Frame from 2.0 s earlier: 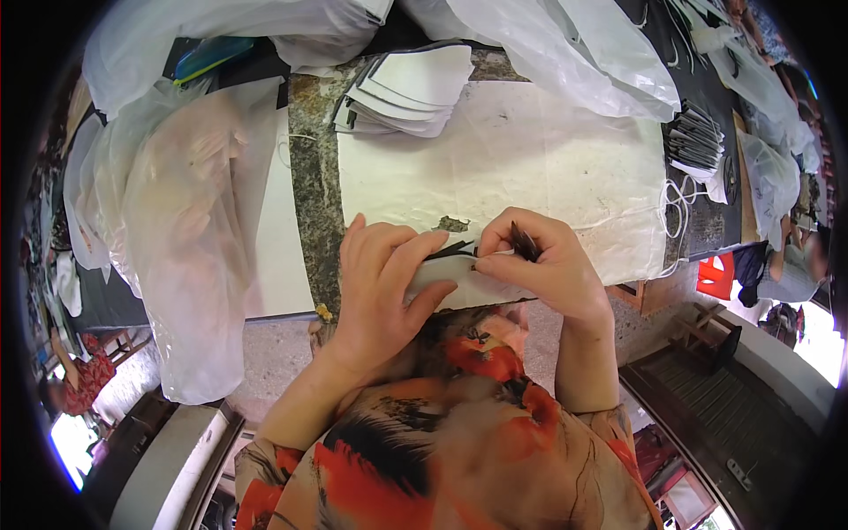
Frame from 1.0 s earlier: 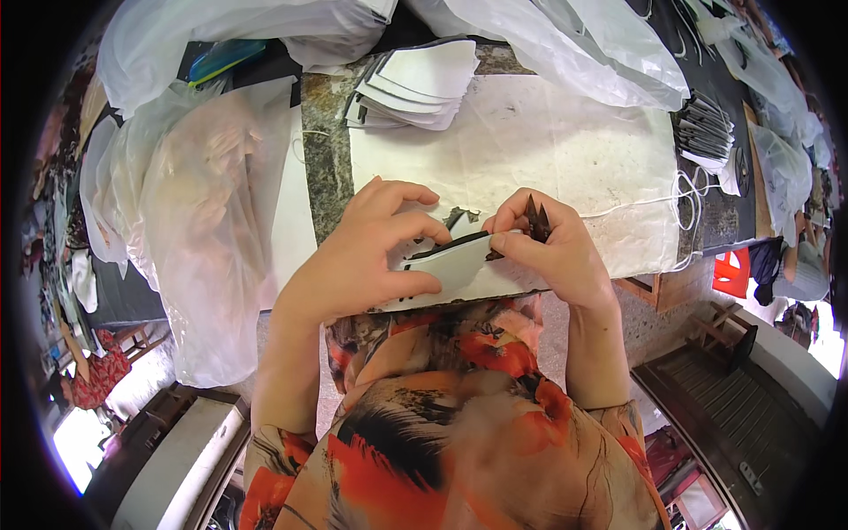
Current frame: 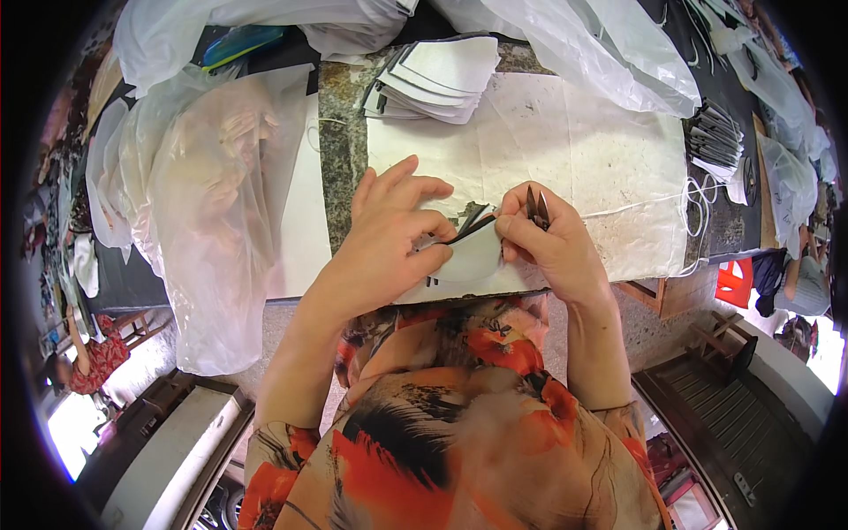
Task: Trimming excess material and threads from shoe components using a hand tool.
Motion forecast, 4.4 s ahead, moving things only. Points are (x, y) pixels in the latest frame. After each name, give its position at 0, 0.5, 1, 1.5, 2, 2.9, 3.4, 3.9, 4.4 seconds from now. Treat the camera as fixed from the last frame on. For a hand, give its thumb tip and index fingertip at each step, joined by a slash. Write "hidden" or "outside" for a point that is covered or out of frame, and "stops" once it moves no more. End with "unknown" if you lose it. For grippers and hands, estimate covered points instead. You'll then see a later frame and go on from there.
dark metal thread snips: (537, 211) (534, 217) (572, 220) (569, 223) (583, 230) (529, 255) (528, 256) (559, 235) (565, 261)
white shoe panel with black edging: (466, 258) (466, 264) (491, 256) (476, 237) (459, 230) (486, 276) (492, 279) (492, 273) (482, 273)
left hand: (443, 256)/(440, 243) (428, 244)/(445, 237) (443, 231)/(459, 224) (476, 260)/(469, 215) (433, 209)/(440, 192) (502, 276)/(519, 254) (517, 271)/(527, 255) (507, 266)/(519, 244) (437, 243)/(432, 239)
right hand: (498, 218)/(503, 223) (499, 223)/(502, 227) (529, 215)/(533, 211) (542, 212)/(543, 212) (574, 233)/(553, 208) (519, 278)/(522, 242) (520, 279)/(527, 241) (541, 245)/(537, 227) (527, 290)/(531, 280)

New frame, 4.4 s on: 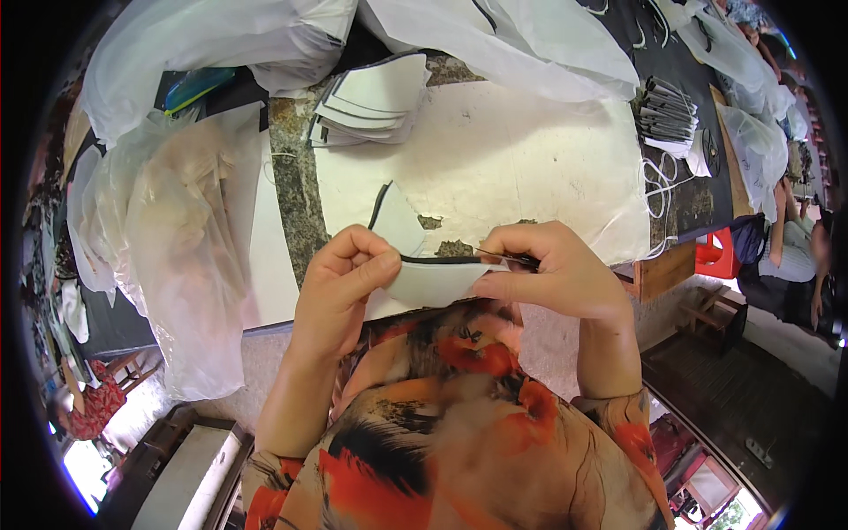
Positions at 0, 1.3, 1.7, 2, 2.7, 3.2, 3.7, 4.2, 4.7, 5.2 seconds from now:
dark metal thread snips: (517, 260) (505, 322) (464, 310) (457, 305) (441, 295) (430, 288) (431, 273) (377, 299) (401, 282) (419, 255)
white shoe panel with black edging: (435, 281) (371, 327) (360, 339) (351, 333) (345, 341) (373, 345) (367, 338) (347, 351) (364, 342) (353, 316)
long thin white tape: (565, 194) (565, 194) (400, 311) (394, 289) (380, 271) (515, 237) (518, 229) (467, 235) (491, 242) (504, 234)
left hand: (387, 258)/(383, 254) (397, 301)/(401, 295) (382, 328)/(385, 316) (372, 308)/(379, 295) (366, 314)/(377, 301) (397, 307)/(404, 299) (387, 309)/(394, 299) (356, 321)/(368, 302) (385, 312)/(397, 293) (367, 289)/(377, 276)
right hand: (481, 292)/(485, 282) (466, 341)/(460, 325) (465, 331)/(453, 328) (444, 301)/(432, 289) (454, 341)/(428, 322) (437, 288)/(418, 244) (417, 297)/(433, 272) (366, 317)/(391, 308) (398, 288)/(421, 318) (415, 265)/(421, 288)

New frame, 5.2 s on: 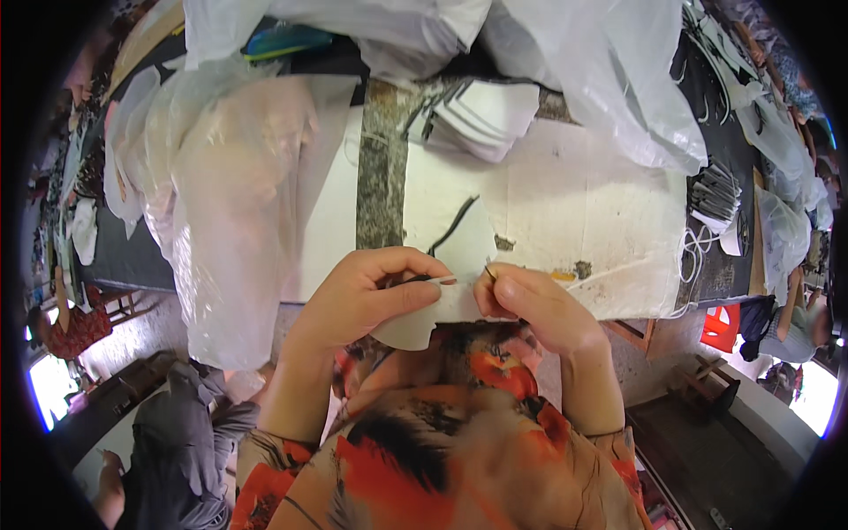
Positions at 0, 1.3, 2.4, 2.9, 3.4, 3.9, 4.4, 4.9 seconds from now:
dark metal thread snips: (492, 274) (457, 338) (512, 291) (512, 295) (518, 309) (542, 266) (483, 256) (483, 252)
white shoe panel with black edging: (409, 318) (366, 222) stops
white shoe panel with black edging: (465, 241) (465, 241) (465, 241) (465, 241) (465, 241) (465, 241) (450, 278) (451, 276)
long thin white tape: (583, 274) (591, 276) (586, 270) (584, 271) (584, 265) (597, 250) (585, 235) (584, 236)
left hand: (431, 294)/(440, 285) (492, 264)/(491, 261) (444, 268)/(438, 265) (447, 275)/(440, 269) (452, 277)/(449, 271) (451, 315)/(457, 286) (438, 317)/(448, 288) (438, 314)/(448, 289)
right hand: (491, 284)/(482, 305) (467, 335)/(457, 330) (466, 294)/(468, 283) (468, 289)/(466, 282) (470, 308)/(464, 298) (497, 270)/(495, 268) (462, 259)/(469, 257) (467, 256)/(473, 252)

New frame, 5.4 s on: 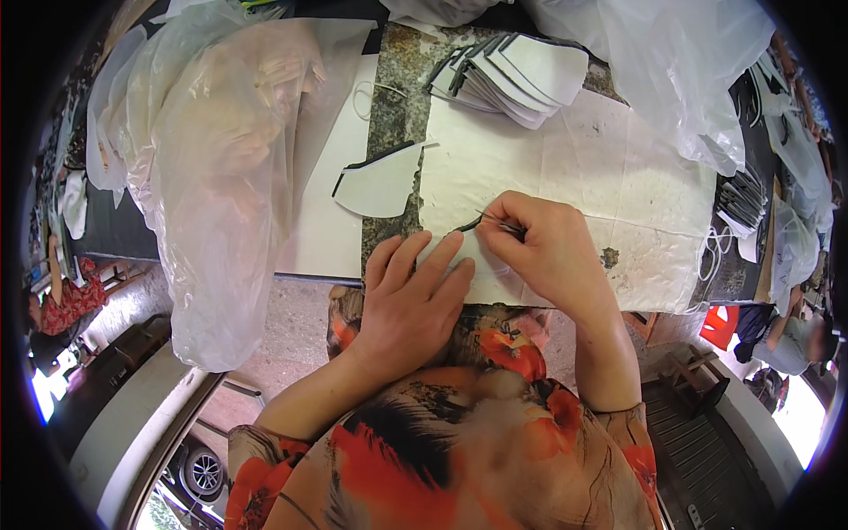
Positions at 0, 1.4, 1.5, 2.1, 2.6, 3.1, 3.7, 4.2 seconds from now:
dark metal thread snips: (507, 228) (531, 197) (533, 196) (542, 182) (540, 182) (552, 199) (562, 236) (535, 241)
white shoe panel with black edging: (477, 257) (495, 246) (497, 244) (510, 238) (516, 239) (513, 243) (512, 280) (471, 279)
long thin white tape: (616, 221) (635, 214) (637, 213) (647, 208) (648, 207) (653, 212) (653, 225) (650, 220)
left hand: (453, 290)/(465, 265) (467, 280)/(479, 230) (469, 281)/(481, 229) (473, 279)/(499, 213) (475, 276)/(503, 208) (489, 269)/(483, 214) (499, 257)/(496, 234) (471, 234)/(481, 223)
right hand: (491, 230)/(498, 226) (513, 206)/(525, 197) (514, 205)/(525, 197) (526, 191)/(536, 185) (527, 191)/(535, 187) (528, 219)/(532, 205) (523, 244)/(527, 230) (528, 255)/(535, 226)

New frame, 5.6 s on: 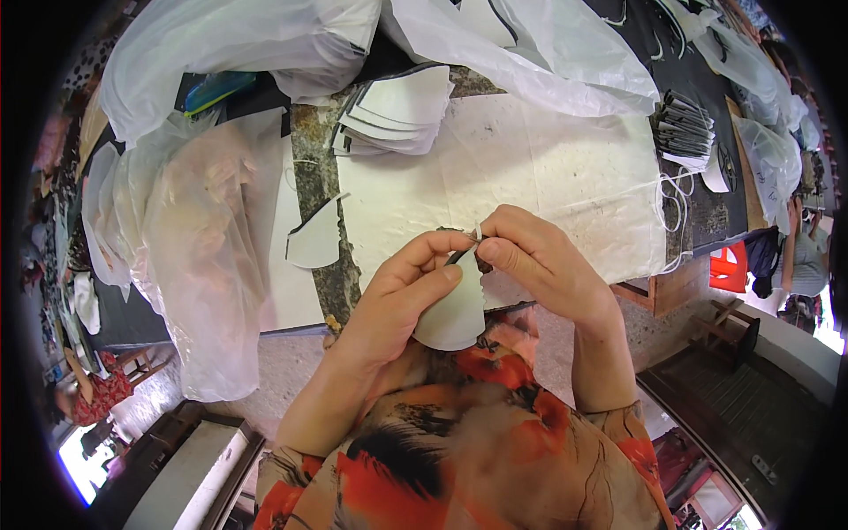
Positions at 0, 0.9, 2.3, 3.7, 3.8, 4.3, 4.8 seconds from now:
dark metal thread snips: (480, 236) hidden (503, 229) (477, 293) (474, 296) (466, 268) (437, 258)
white shoe panel with black edging: (452, 303) (453, 305) (348, 296) (317, 228) stops
white shoe panel with black edging: hidden hidden (447, 270) (428, 265) (428, 265) (428, 265) (426, 285)
long thin white tape: (596, 207) (602, 206) (599, 206) (572, 238) (572, 240) (567, 211) (566, 213)
left hand: (456, 267)/(470, 240) (460, 268)/(475, 246) (318, 277)/(299, 266) (423, 318)/(420, 313) (421, 321)/(415, 315) (422, 320)/(418, 296) (428, 321)/(425, 296)
right hand: (480, 246)/(482, 248) (496, 242)/(494, 273) (481, 233)/(487, 239) (454, 304)/(448, 289) (452, 309)/(442, 293) (441, 283)/(444, 271) (430, 264)/(439, 255)

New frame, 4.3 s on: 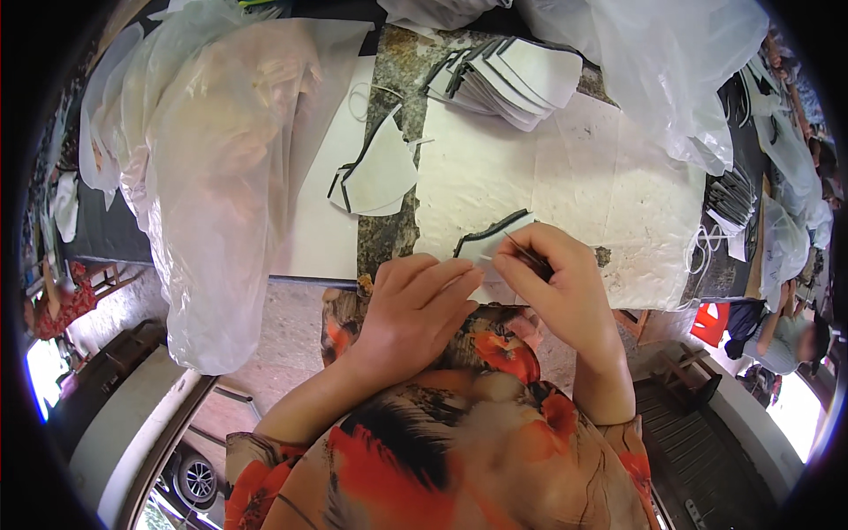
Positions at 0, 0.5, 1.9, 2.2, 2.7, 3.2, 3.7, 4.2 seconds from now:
dark metal thread snips: (533, 260) (498, 239) (512, 241) (516, 238) (512, 234) (518, 227) (531, 219) (542, 215)
white shoe panel with black edging: (489, 245) (478, 264) (488, 269) (491, 266) (492, 265) (494, 262) (500, 258) (506, 253)
long thin white tape: (629, 233) (624, 233) (629, 229) (631, 228) (633, 225) (636, 213) (642, 207) (645, 209)
left hand: (466, 300)/(474, 275) (467, 301)/(473, 275) (471, 296)/(475, 269) (474, 294)/(480, 256) (477, 293)/(484, 246) (478, 292)/(486, 244) (478, 292)/(491, 242) (475, 293)/(502, 236)
right hand: (504, 268)/(507, 256) (490, 243)/(499, 236) (501, 248)/(506, 239) (508, 240)/(513, 234) (505, 240)/(514, 230) (514, 233)/(520, 222) (526, 227)/(531, 215) (534, 223)/(538, 206)

